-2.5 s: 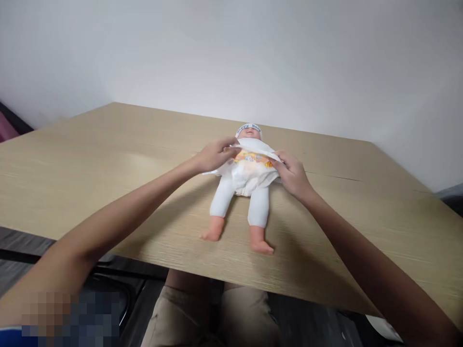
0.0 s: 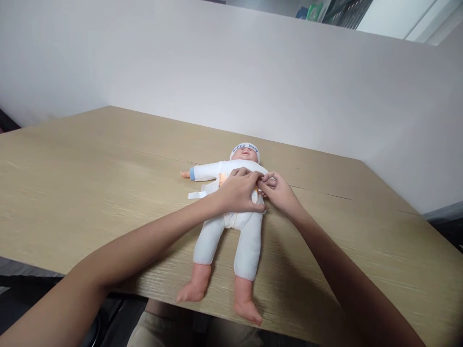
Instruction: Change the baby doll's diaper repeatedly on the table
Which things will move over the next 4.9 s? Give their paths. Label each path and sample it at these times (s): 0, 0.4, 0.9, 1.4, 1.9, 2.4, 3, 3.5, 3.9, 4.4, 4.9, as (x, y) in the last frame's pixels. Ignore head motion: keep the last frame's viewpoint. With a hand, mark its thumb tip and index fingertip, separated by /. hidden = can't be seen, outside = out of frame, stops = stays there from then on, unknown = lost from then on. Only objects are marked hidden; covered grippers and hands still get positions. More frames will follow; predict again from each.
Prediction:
white diaper with orange print: (237, 204) (237, 204) (236, 200) (240, 200) (236, 204) (235, 205) (235, 203) (231, 200) (239, 200) (238, 195) (237, 196)
left hand: (265, 207)/(263, 182) (265, 206)/(265, 178) (226, 177)/(223, 176) (213, 174)/(213, 171) (207, 193)/(196, 194) (228, 174)/(217, 185) (225, 176)/(221, 173) (216, 179)/(216, 182) (225, 223)/(214, 225) (232, 214)/(217, 216) (227, 211)/(218, 209)
right hand: (255, 178)/(266, 180) (264, 199)/(255, 186) (259, 207)/(254, 184) (261, 202)/(253, 186) (218, 190)/(219, 191) (214, 189)/(227, 159) (230, 175)/(233, 153) (240, 183)/(236, 174) (244, 236)/(246, 231) (238, 224)/(239, 220) (238, 220)/(246, 214)

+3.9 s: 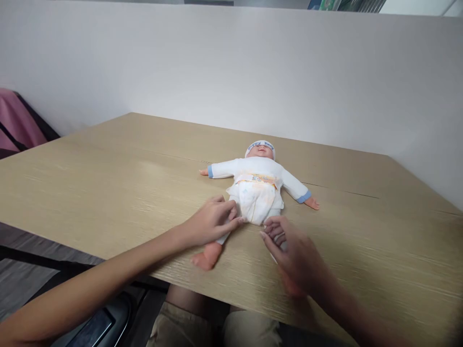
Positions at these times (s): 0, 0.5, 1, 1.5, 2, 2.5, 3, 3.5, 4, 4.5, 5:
baby doll in white outfit: (257, 183) (257, 183) (257, 183) (257, 183) (257, 183) (257, 183) (257, 183) (255, 184) (255, 183) (315, 285) hidden
left hand: (244, 220)/(233, 222) (250, 212)/(235, 213) (245, 209)/(236, 206) (244, 206)/(236, 196) (245, 198)/(244, 197) (244, 199)/(243, 196) (227, 204)/(232, 198) (233, 169)/(227, 159) (237, 169)/(228, 164) (235, 288)/(207, 270) unknown
right hand: (263, 233)/(264, 228) (256, 221)/(257, 218) (256, 217)/(263, 212) (264, 211)/(269, 211) (262, 209)/(264, 215) (263, 209)/(267, 215) (280, 225)/(277, 216) (283, 181)/(289, 173) (279, 178)/(281, 182) (309, 214)/(297, 205) outside

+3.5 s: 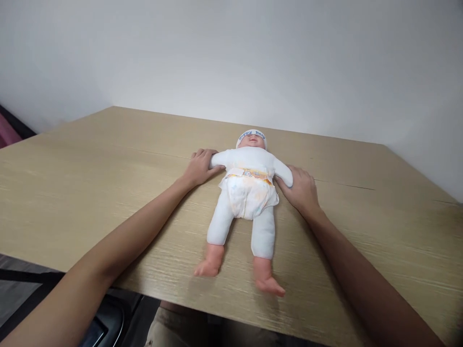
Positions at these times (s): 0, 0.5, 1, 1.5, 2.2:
baby doll in white outfit: (249, 180) (248, 180) (316, 314) hidden outside
white diaper with orange print: (248, 194) (248, 194) (248, 194) (248, 194) outside
left hand: (225, 166)/(218, 154) (229, 165)/(219, 160) (220, 319)/(186, 299) unknown
right hand: (279, 176)/(284, 167) (274, 173)/(276, 177) (306, 216)/(293, 205) outside outside

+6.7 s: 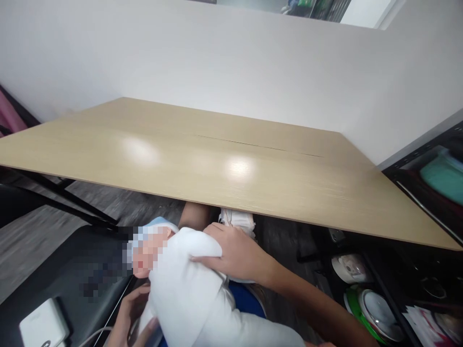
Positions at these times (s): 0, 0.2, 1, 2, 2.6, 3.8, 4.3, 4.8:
baby doll in white outfit: (195, 294) (200, 292) (239, 194) (237, 147) (238, 145) (236, 140) stops
white diaper with orange print: (237, 221) (237, 221) (237, 221) (237, 221) (237, 221) (237, 221) (240, 251) (242, 239)
left hand: (151, 313)/(146, 291) (173, 308)/(162, 274) (207, 174)/(207, 170) (218, 138)/(210, 136) (218, 137)/(212, 133) (228, 213)/(231, 210) (240, 232)/(234, 236) (232, 253)/(228, 229)
right hand: (194, 260)/(204, 246) (208, 268)/(213, 248) (273, 183)/(276, 180) (260, 148)/(263, 144) (258, 145)/(263, 142) unknown

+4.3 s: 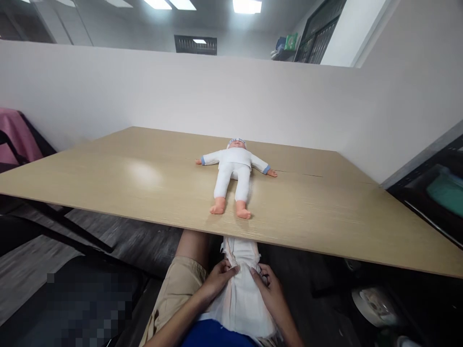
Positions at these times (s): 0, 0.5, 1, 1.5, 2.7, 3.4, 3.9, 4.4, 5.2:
baby doll in white outfit: (235, 164) (235, 164) (235, 164) (235, 164) hidden (242, 148) (238, 148) (235, 155) (233, 164)
white diaper with orange print: (242, 287) (242, 277) (228, 271) (226, 265) (229, 236) (231, 214) (230, 203) (229, 189) (229, 189)
left hand: (242, 264)/(235, 268) (230, 295)/(228, 262) (222, 260)/(222, 256) (205, 269)/(202, 251) unknown
right hand: (251, 268)/(255, 267) (255, 296)/(254, 271) (247, 266)/(257, 252) (219, 242)/(221, 218) (224, 225)/(223, 205) (222, 180)/(222, 171) unknown

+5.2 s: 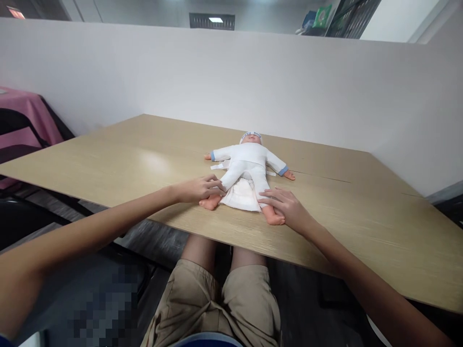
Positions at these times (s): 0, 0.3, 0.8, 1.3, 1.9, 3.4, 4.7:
white diaper with orange print: (241, 195) (241, 195) (247, 178) (249, 163) (249, 173) (246, 176) (243, 175)
left hand: (212, 197)/(225, 197) (224, 199)/(225, 195) (231, 171)/(232, 173) (244, 149)/(239, 152) (237, 147)/(239, 144) (266, 177)/(268, 164) (222, 173)/(212, 173)
right hand: (274, 205)/(259, 202) (264, 202)/(256, 199) (263, 179)/(260, 181) (259, 147)/(258, 156) (272, 166)/(275, 169) (263, 161)/(266, 169) (232, 164)/(233, 162)

